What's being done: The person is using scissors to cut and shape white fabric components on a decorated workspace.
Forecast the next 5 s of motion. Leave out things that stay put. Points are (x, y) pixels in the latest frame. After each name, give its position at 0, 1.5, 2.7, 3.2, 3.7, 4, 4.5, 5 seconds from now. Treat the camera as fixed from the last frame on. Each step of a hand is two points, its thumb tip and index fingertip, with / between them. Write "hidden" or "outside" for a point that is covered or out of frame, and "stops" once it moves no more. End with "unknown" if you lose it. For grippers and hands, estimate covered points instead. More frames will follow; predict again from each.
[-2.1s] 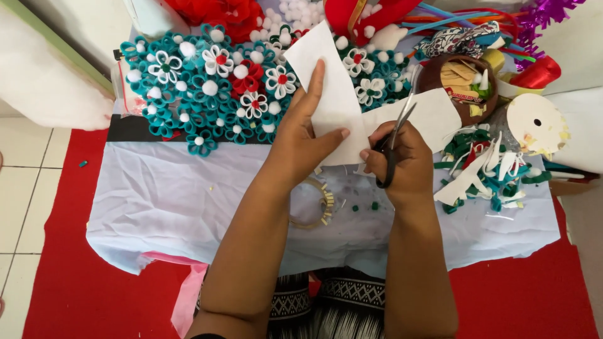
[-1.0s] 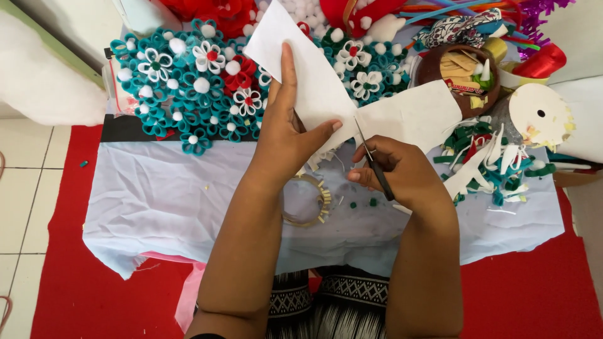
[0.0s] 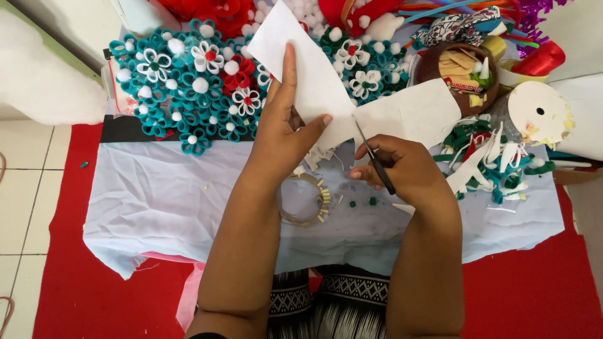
black-handled scissors: (372, 158) (376, 157) (379, 152) (374, 147) (377, 146) (376, 147) (376, 144) (361, 150)
rectangular white fabric strip: (307, 77) (327, 87) (340, 99) (338, 93) (342, 97) (340, 97) (341, 97) (324, 96)
left hand: (328, 113)/(285, 47) (345, 132)/(313, 57) (354, 140)/(331, 65) (352, 136)/(326, 60) (355, 140)/(334, 63) (354, 139)/(331, 63) (353, 141)/(332, 63) (338, 116)/(329, 71)
right hand: (350, 174)/(358, 162) (353, 169)/(359, 153) (376, 167)/(364, 159) (366, 160)/(358, 148) (354, 155)/(359, 146) (353, 156)/(355, 145) (353, 154)/(360, 146) (337, 159)/(349, 154)

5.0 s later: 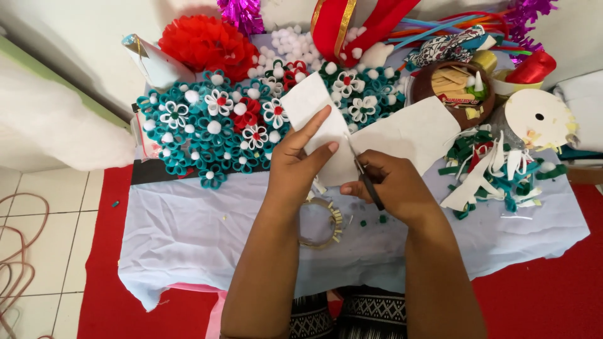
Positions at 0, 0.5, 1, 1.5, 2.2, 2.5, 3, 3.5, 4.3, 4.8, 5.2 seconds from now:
black-handled scissors: (362, 173) (355, 175) (355, 172) (359, 170) (364, 168) (365, 167) (368, 165) (369, 170) (369, 166) (425, 152) (404, 151)
rectangular white fabric strip: (320, 129) (311, 128) (312, 125) (320, 130) (333, 137) (334, 140) (338, 144) (337, 144) (342, 145) (322, 128) (301, 127)
left hand: (335, 145)/(322, 107) (333, 142)/(309, 102) (336, 142)/(305, 95) (346, 154)/(320, 101) (355, 164)/(335, 105) (357, 167)/(337, 108) (359, 170)/(344, 117) (358, 168)/(339, 109) (360, 170)/(346, 113) (326, 152)/(319, 108) (300, 138)/(277, 98)
right hand: (340, 184)/(351, 178) (331, 184)/(350, 182) (332, 183)/(344, 179) (334, 178)/(347, 174) (338, 173)/(349, 171) (340, 171)/(350, 171) (346, 165)/(354, 170) (347, 177)/(355, 177) (349, 169)/(355, 170) (397, 148)/(405, 147) (390, 162)/(395, 140)

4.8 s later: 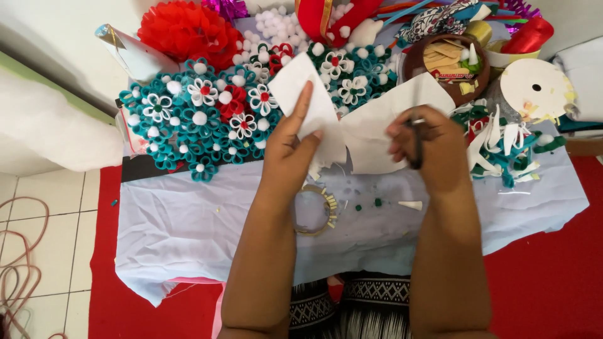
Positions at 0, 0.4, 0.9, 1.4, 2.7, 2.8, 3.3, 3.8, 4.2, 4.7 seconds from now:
black-handled scissors: (416, 127) (395, 128) (499, 112) (419, 120) (431, 114) (428, 112) (439, 102) (440, 106) (401, 141) (329, 184)
rectangular white fabric strip: (309, 108) (288, 109) (282, 102) (308, 104) (359, 151) (353, 140) (354, 110) (353, 115) (330, 126) (283, 127)
left hand: (315, 134)/(305, 88) (288, 121)/(262, 81) (292, 125)/(261, 76) (318, 139)/(281, 76) (335, 154)/(352, 124) (329, 140)/(343, 119) (305, 117)/(306, 92) (299, 116)/(286, 86) (275, 106)/(270, 86) (287, 107)/(286, 89)
right hand: (388, 126)/(395, 123) (382, 141)/(386, 118) (487, 112)/(495, 99) (384, 117)/(407, 102) (391, 125)/(415, 109) (386, 122)/(412, 107) (402, 108)/(427, 100) (405, 112)/(427, 104) (376, 153)/(387, 136) (312, 195)/(314, 177)

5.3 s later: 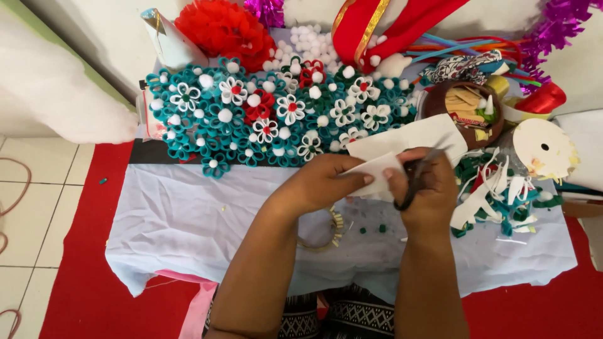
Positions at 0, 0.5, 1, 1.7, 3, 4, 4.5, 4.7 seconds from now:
black-handled scissors: (421, 167) (432, 169) (433, 164) (416, 160) (364, 177) (366, 174) stops
rectangular white fabric strip: (374, 173) (364, 147) (372, 164) (358, 154) (334, 126) (335, 126) (335, 126) (340, 131)
left hand: (366, 176)/(376, 174) (329, 139)/(339, 115) (360, 148)/(368, 127) (360, 147)/(370, 121) (347, 133)/(329, 109) (348, 134)/(331, 109) (348, 135)/(330, 109) (354, 141)/(339, 113)
right hand: (388, 169)/(409, 158) (397, 159)/(425, 158) (404, 159)/(422, 151) (382, 156)/(400, 154) (339, 180)/(351, 177) (340, 178)/(351, 174) (340, 178)/(350, 170) (341, 177)/(360, 148)

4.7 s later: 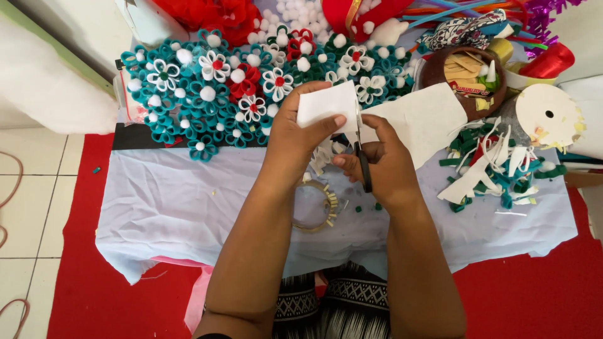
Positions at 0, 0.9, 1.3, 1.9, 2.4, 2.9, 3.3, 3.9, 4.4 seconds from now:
black-handled scissors: (360, 149) (358, 146) (365, 149) (363, 144) (469, 160) (556, 150) (402, 132) (464, 125) (465, 125)
rectangular white fabric strip: (328, 107) (325, 108) (336, 118) (332, 116) (324, 111) (327, 116) (349, 136) (366, 117) (364, 116)
left hand: (343, 118)/(326, 87) (322, 101)/(324, 89) (338, 108)/(340, 95) (335, 106)/(336, 94) (321, 102)/(327, 91) (330, 114)/(333, 97) (350, 132)/(359, 113) (312, 105)/(294, 74) (304, 101)/(292, 78)
right hand: (331, 157)/(351, 125) (330, 157)/(350, 115) (335, 156)/(363, 107) (333, 150)/(347, 123) (434, 156)/(455, 129) (510, 149)/(554, 121) (366, 137)/(388, 121) (423, 116)/(456, 111) (425, 117)/(455, 117)

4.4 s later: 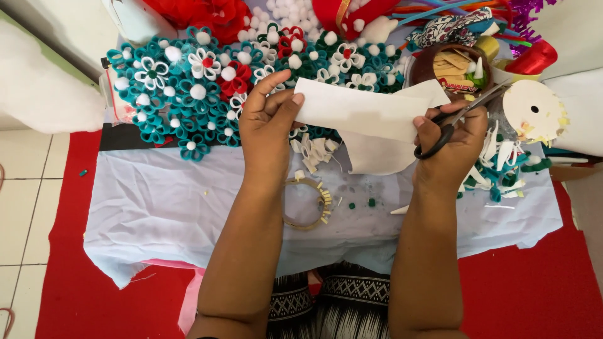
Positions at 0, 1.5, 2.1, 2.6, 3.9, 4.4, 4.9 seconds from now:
black-handled scissors: (456, 119) (357, 152) (358, 150) (363, 146) (469, 124) (412, 121) (394, 119)
rectangular white fabric strip: (358, 111) (328, 111) (329, 113) (326, 109) (335, 101) (324, 87) (314, 79)
left hand: (299, 97)/(286, 74) (344, 121)/(327, 73) (345, 121)/(329, 71) (342, 119)/(324, 71) (344, 141)/(319, 65) (336, 122)/(314, 65) (321, 114)/(296, 57)
right hand: (417, 111)/(447, 111) (334, 158)/(341, 147) (337, 158)/(344, 147) (338, 150)/(348, 139) (450, 120)/(498, 83) (374, 131)/(406, 93) (367, 140)/(387, 104)

